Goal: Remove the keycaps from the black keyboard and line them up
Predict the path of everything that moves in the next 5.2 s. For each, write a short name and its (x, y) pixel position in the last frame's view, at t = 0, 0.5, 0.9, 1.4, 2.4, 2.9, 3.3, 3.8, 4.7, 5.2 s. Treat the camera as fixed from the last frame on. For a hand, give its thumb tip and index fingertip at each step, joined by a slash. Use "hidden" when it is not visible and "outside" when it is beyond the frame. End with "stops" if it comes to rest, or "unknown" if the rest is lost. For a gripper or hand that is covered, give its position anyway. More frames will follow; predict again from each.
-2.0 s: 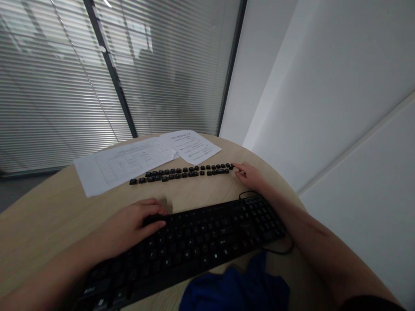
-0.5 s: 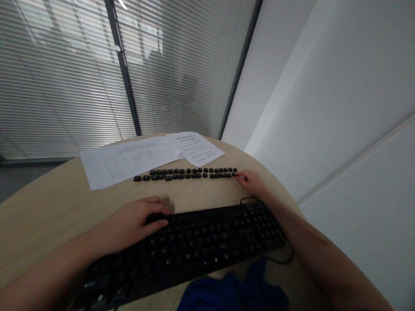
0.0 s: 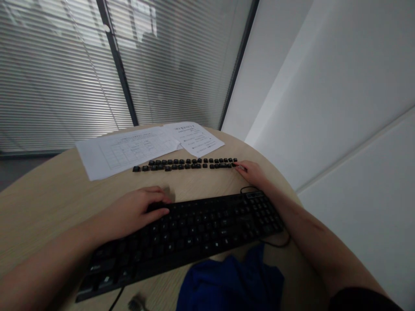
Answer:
wire keycap puller with black handle: (242, 168) (262, 159) (268, 174) (261, 185) (253, 191) (254, 191) (255, 193) (260, 192) (260, 193) (264, 193)
right hand: (237, 169)/(233, 166) (258, 152)/(250, 154) (268, 157)/(263, 170) (263, 171)/(259, 181) (249, 183)/(251, 193) (252, 179)/(253, 190) (250, 192)/(249, 198) (254, 188)/(251, 195) (251, 190)/(251, 197) (259, 183)/(257, 192)

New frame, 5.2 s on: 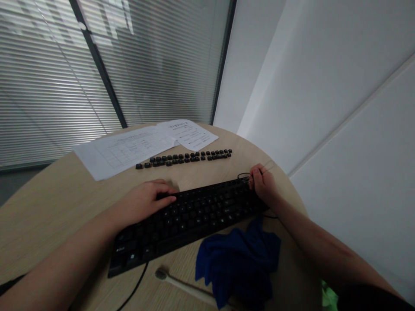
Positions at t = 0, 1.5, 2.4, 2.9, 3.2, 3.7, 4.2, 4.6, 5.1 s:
wire keycap puller with black handle: (257, 175) (227, 225) (220, 225) (251, 155) (241, 155) (240, 154) (240, 153) (241, 152) (261, 159)
black keycap: (250, 187) (187, 200) (203, 219) (245, 156) (235, 156) stops
left hand: (175, 197)/(178, 197) (187, 205)/(188, 201) (206, 227)/(214, 222) (176, 189)/(172, 200) (171, 190)/(174, 199) (166, 188)/(172, 194) (163, 186)/(171, 192) (165, 188)/(172, 193) (168, 188)/(170, 196)
right hand: (253, 166)/(252, 175) (243, 246)/(215, 237) (207, 224)/(202, 219) (246, 158)/(244, 155) (236, 158)/(233, 156) (234, 157)/(230, 155) (234, 156)/(232, 153) (234, 156)/(232, 154) (266, 143)/(254, 154)

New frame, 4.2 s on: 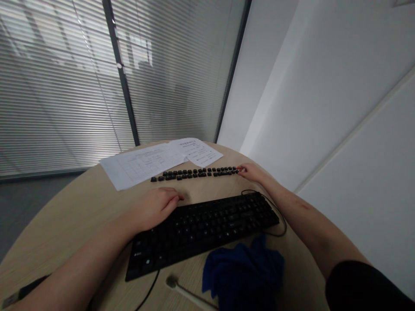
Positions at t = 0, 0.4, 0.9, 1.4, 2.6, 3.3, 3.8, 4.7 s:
wire keycap puller with black handle: (244, 170) (245, 170) (264, 177) (260, 189) (262, 192) (259, 191) stops
left hand: (178, 198)/(182, 204) (179, 199)/(183, 204) (181, 200)/(181, 208) (180, 204)/(180, 208) (182, 204)/(178, 212) stops
right hand: (239, 173)/(237, 170) (239, 173)/(237, 171) (268, 162)/(258, 172) (259, 177)/(259, 187) (261, 178)/(261, 189) (256, 179)/(259, 190) (256, 182)/(258, 193) (254, 180)/(255, 193)

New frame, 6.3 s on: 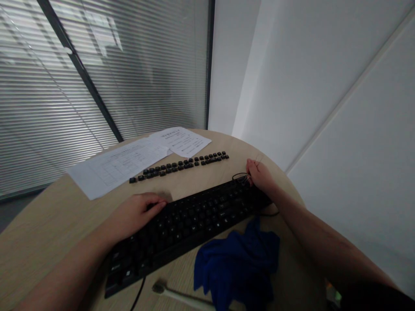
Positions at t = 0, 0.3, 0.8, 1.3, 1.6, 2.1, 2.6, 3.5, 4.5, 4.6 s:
wire keycap puller with black handle: (250, 175) (248, 175) (250, 177) (254, 175) (255, 174) (256, 175) (216, 208) (207, 230) (208, 235) (208, 234)
black keycap: hidden hidden hidden hidden hidden (249, 186) (193, 210) (182, 222) (194, 228) (194, 228)
left hand: (165, 203)/(165, 210) (165, 204)/(164, 212) (166, 204)/(166, 211) (165, 203)/(165, 211) (166, 204)/(166, 211) (165, 204)/(166, 210) (183, 216)/(190, 196) (184, 228)/(181, 223) (193, 236)/(198, 224) (194, 236)/(199, 225)
right hand: (246, 159)/(247, 173) (241, 161)/(246, 174) (241, 166)/(247, 179) (248, 165)/(248, 178) (251, 163)/(249, 177) (256, 161)/(252, 173) (220, 204)/(212, 213) (209, 239)/(202, 240) (203, 234)/(196, 228) (202, 232)/(196, 225)

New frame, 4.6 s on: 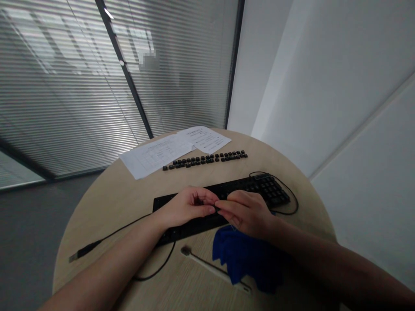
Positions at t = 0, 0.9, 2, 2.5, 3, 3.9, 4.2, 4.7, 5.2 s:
wire keycap puller with black handle: (227, 213) (259, 154) (253, 151) (284, 153) (278, 159) (269, 169) stops
black keycap: (215, 206) (253, 156) (247, 155) stops
left hand: (215, 214)/(218, 207) (196, 193)/(198, 193) (194, 192)/(200, 191) (195, 190)/(199, 190) (171, 170)/(165, 184) (183, 182)/(172, 192) (184, 184)/(176, 194) (185, 186)/(176, 196) (187, 187)/(176, 196)
right hand: (222, 211)/(217, 205) (255, 158)/(253, 157) (249, 157)/(247, 153) (291, 131)/(276, 144) unknown

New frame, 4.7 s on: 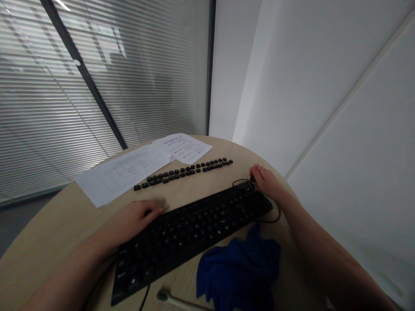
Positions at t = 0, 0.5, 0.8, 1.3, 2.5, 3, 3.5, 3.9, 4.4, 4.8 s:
wire keycap puller with black handle: (253, 178) (254, 178) (254, 178) (254, 180) (252, 182) (258, 183) stops
right hand: (251, 170)/(251, 176) (251, 168)/(252, 177) (252, 168)/(253, 176) (250, 170)/(252, 178) (247, 176)/(251, 186) (255, 175)/(254, 184) (256, 175)/(256, 184) (257, 174)/(256, 183) (258, 175)/(257, 183) (261, 173)/(259, 181)

